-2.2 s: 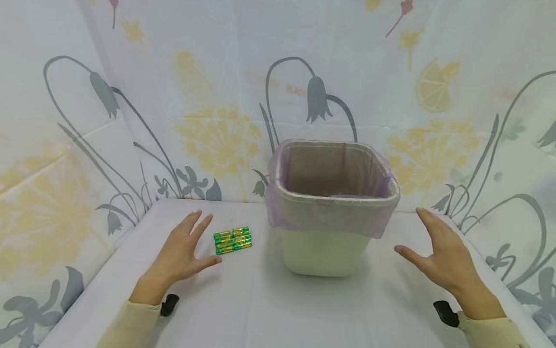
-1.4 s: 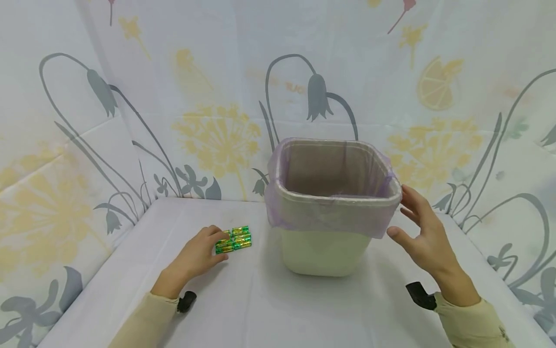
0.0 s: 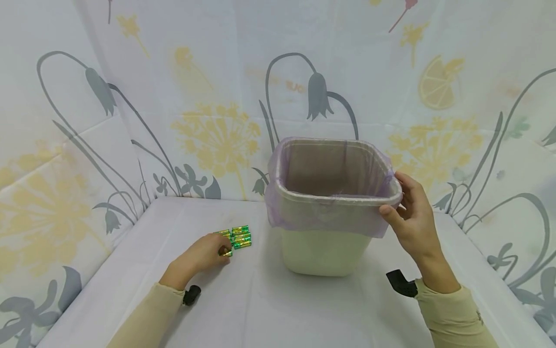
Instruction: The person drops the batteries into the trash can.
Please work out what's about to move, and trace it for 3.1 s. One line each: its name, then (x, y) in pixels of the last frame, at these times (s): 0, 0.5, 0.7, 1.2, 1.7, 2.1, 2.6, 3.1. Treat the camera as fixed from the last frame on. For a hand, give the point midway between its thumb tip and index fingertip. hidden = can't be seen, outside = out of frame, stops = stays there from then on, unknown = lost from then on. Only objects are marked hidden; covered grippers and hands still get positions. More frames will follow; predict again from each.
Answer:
green and gold battery: (227, 254) (227, 256) (228, 256) (228, 257) (229, 256) (229, 247) (233, 209) (255, 153)
left hand: (233, 256) (232, 259) (233, 259) (233, 259) (234, 258) (235, 250) (241, 211) (264, 154)

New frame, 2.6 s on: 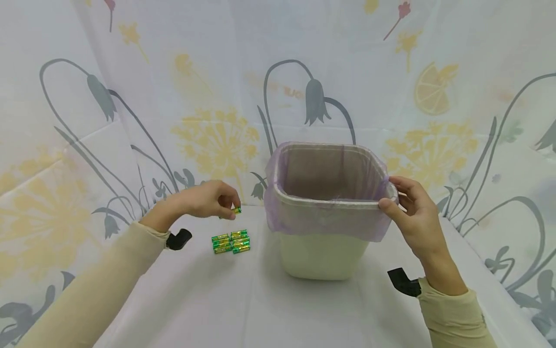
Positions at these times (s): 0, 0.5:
green and gold battery: (232, 213) (253, 157)
left hand: (240, 214) (262, 158)

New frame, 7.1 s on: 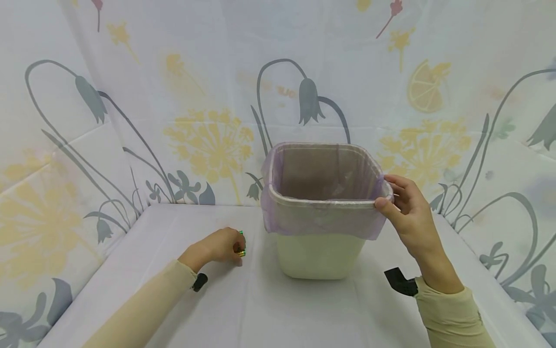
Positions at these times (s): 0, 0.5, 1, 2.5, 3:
green and gold battery: (240, 254) (240, 255) (241, 257) (234, 219) (237, 177)
left hand: (245, 257) (245, 258) (245, 260) (241, 222) (247, 178)

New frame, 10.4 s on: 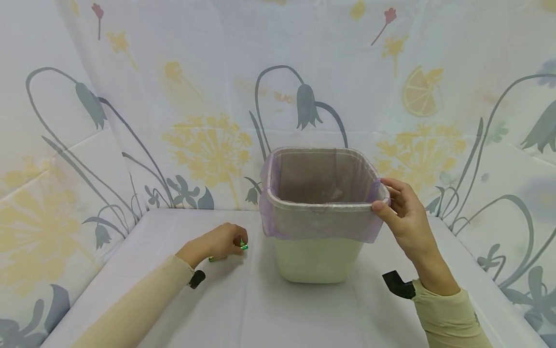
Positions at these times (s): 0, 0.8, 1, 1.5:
green and gold battery: (242, 247) (241, 192) (242, 182) hidden
left hand: (247, 249) (248, 193) (249, 182) unknown

